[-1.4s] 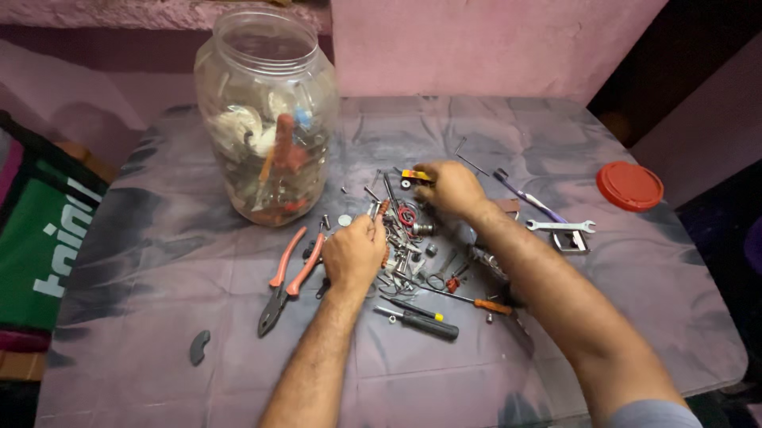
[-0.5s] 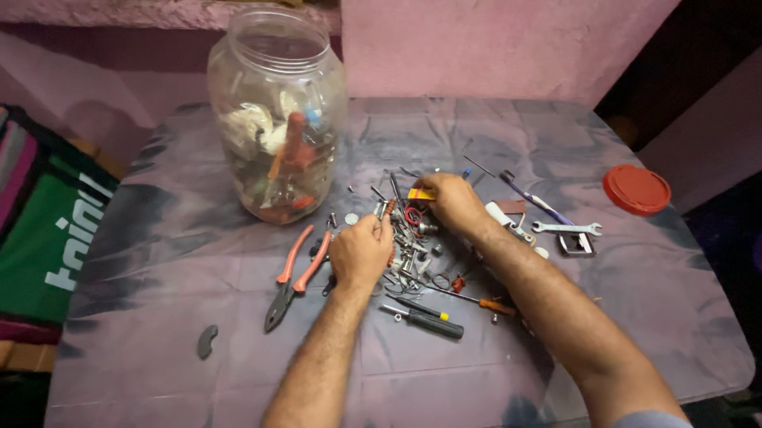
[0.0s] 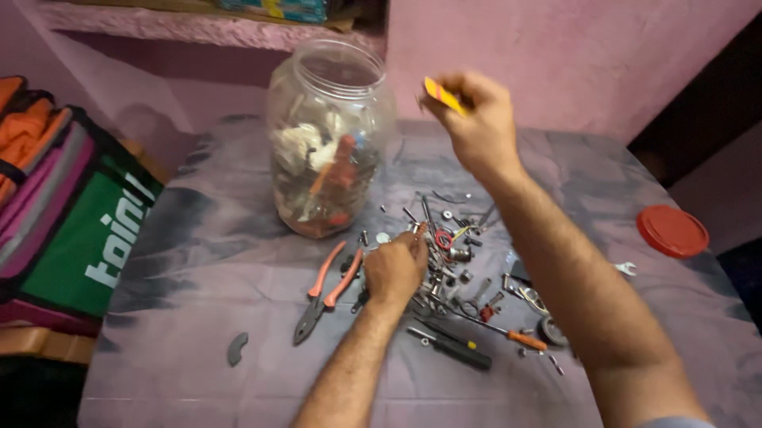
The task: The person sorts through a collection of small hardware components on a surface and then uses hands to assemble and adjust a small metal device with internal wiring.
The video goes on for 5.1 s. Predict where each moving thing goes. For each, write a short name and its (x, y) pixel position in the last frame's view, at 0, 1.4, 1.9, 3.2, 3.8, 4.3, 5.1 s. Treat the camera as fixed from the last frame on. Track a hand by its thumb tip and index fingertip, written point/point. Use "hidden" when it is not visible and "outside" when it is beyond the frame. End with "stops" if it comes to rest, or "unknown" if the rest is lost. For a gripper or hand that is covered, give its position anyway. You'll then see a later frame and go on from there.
small yellow and red packet: (444, 96) (354, 140) stops
thin metal rod: hidden (507, 175) (506, 192) (495, 245) (494, 254) (469, 282) hidden
left hand: (424, 234)/(416, 247) (432, 239)/(419, 253) (430, 239)/(416, 256) (482, 264)/(484, 269) (459, 294)/(467, 283) (445, 292)/(446, 285) (369, 75)/(355, 59)
right hand: (426, 98)/(431, 97) (510, 175)/(501, 166) (514, 196)/(516, 191) (504, 259)/(503, 252) (495, 269)/(498, 248) (476, 293)/(475, 283) (483, 294)/(480, 277)

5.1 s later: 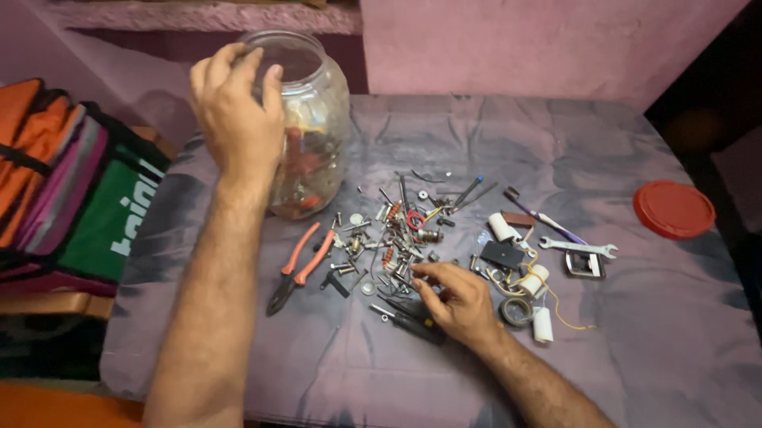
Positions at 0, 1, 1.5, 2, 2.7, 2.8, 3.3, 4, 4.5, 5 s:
black rectangular plate: (502, 254) (502, 254) (502, 254) (502, 248) (443, 312) (443, 312) (432, 309) (428, 303) (425, 286) (418, 285)
left hand: (279, 72)/(263, 57) (334, 274)/(323, 250) (421, 323)/(418, 296) (429, 335)/(430, 312) (433, 311)/(438, 305) (433, 310)/(441, 304) (427, 320)/(432, 301) (420, 309)/(422, 309) (416, 295)/(418, 289) (417, 296)/(416, 283)
right hand: (417, 284)/(415, 267) (395, 327)/(394, 307) (554, 259)/(558, 248) (514, 264)/(520, 244) (475, 313)/(457, 313) (469, 308)/(456, 316) (442, 312)/(444, 302) (435, 322)/(432, 305) (434, 306)/(432, 291) (429, 286)/(425, 290)

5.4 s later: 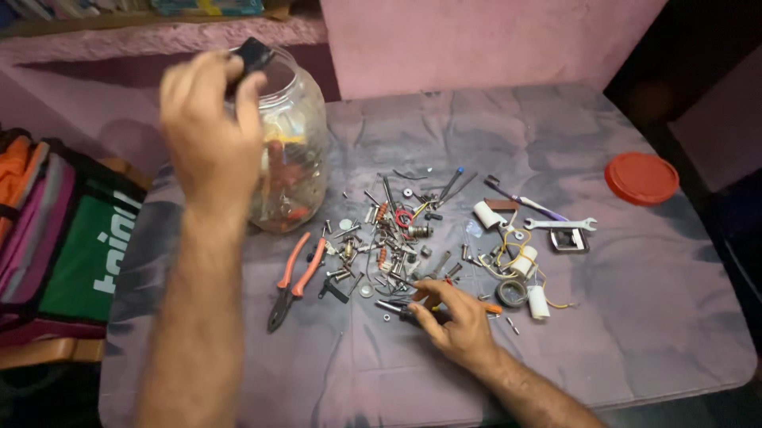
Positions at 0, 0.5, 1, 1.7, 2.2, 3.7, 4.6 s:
white capacitor with yellow wires: (486, 214) (486, 214) (486, 214) (474, 217) (466, 218) (324, 164) hidden
flat brown rectangular piece: (501, 204) (501, 204) (501, 204) (501, 204) (462, 184) (463, 196) (463, 196)
left hand: (251, 82)/(235, 71) (362, 183)/(352, 151) (450, 273)/(447, 239) (478, 225)/(490, 209) (480, 219)/(472, 203) (349, 167)/(331, 162) (197, 75)/(194, 64)
right hand: (413, 308)/(419, 285) (461, 284)/(464, 269) (498, 242)/(509, 218) (566, 206)/(570, 194) (577, 207)/(589, 196) (470, 151)/(476, 138) (208, 68)/(199, 36)

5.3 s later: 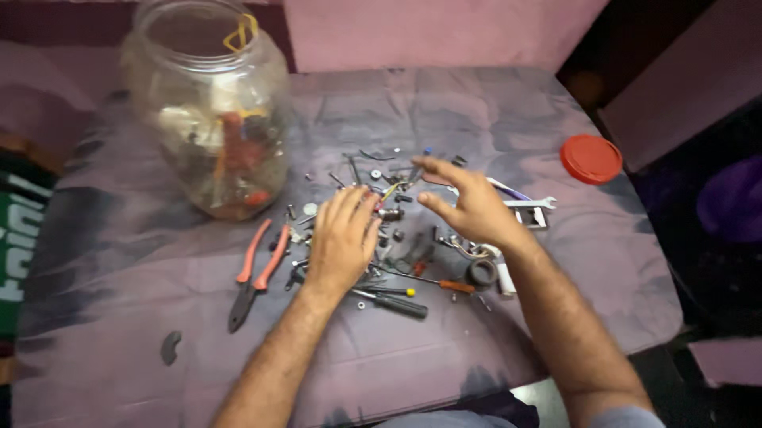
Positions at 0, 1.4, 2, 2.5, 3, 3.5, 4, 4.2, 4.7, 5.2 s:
flat brown rectangular piece: (443, 170) (443, 170) (441, 178) (369, 156) hidden hidden hidden hidden hidden hidden
thin metal pin: hidden hidden hidden hidden hidden hidden (439, 227) (445, 235) (449, 254) (417, 224)
left hand: (378, 221)/(372, 193) (435, 230)/(430, 207) (431, 228)/(424, 205) (362, 160)/(356, 157) (229, 61)/(196, 28) (400, 236)/(396, 219) (435, 242)/(430, 232) (436, 244)/(433, 236) (440, 260)/(447, 255) (413, 245)/(415, 239)
right hand: (416, 200)/(414, 157) (474, 169)/(464, 158) (448, 183)/(448, 174) (424, 210)/(423, 205) (436, 200)/(432, 196) (469, 193)/(462, 190) (437, 234)/(429, 214) (442, 237)/(431, 220) (456, 262)/(450, 232) (482, 307)/(486, 291)

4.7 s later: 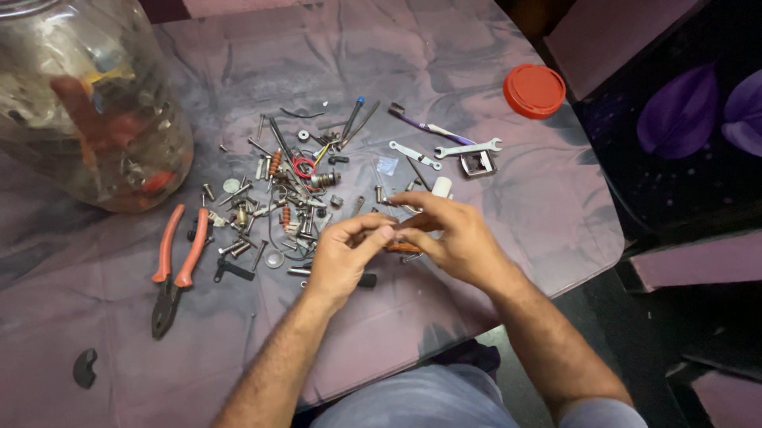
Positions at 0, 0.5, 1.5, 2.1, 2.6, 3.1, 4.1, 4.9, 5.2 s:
thin metal pin: (394, 225) (356, 194) (358, 196) (309, 179) (310, 178) (306, 181) (321, 188) hidden hidden
small silver metal bit: (437, 262) (438, 263) (403, 232) (324, 153) outside hidden hidden hidden hidden
left hand: (385, 232)/(392, 225) (354, 218)/(357, 211) (345, 214)/(348, 208) (302, 188)/(304, 183) (305, 189)/(308, 184) (308, 191)/(311, 183) (318, 195)/(312, 186) (322, 196)/(317, 191) (323, 198)/(319, 192)
right hand: (402, 236)/(392, 203) (435, 274)/(438, 257) (409, 237)/(407, 231) (323, 164)/(322, 161) outside (311, 189)/(304, 175) (340, 187)/(333, 166) (369, 197)/(368, 185) (364, 208)/(362, 199)

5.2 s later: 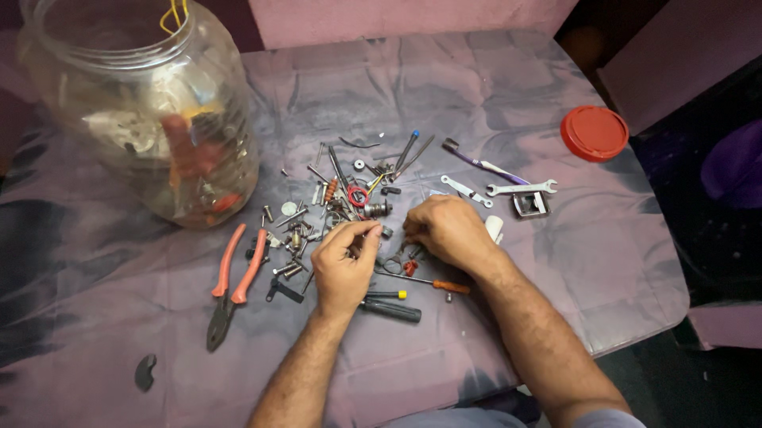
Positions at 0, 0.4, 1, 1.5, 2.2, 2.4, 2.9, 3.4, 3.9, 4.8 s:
dark metal bolt: (416, 251) (401, 234) (381, 225) (381, 227) (378, 220) (378, 219) (376, 212) (303, 188) hidden hidden
left hand: (377, 229)/(374, 223) (387, 235)/(382, 223) (367, 225)/(373, 211) (373, 226)/(378, 212) (374, 228)/(380, 216) (375, 227)/(381, 215) (371, 224)/(375, 214) (301, 218)/(293, 206) (165, 11)/outside (367, 166)/(363, 157)
right hand: (413, 239)/(413, 231) (418, 235)/(421, 225) (400, 220)/(405, 216) (398, 226)/(403, 223) (396, 225)/(396, 223) (396, 224)/(399, 224) (402, 222)/(406, 215) (399, 217)/(407, 208) (406, 220)/(414, 206) (425, 202)/(434, 192)

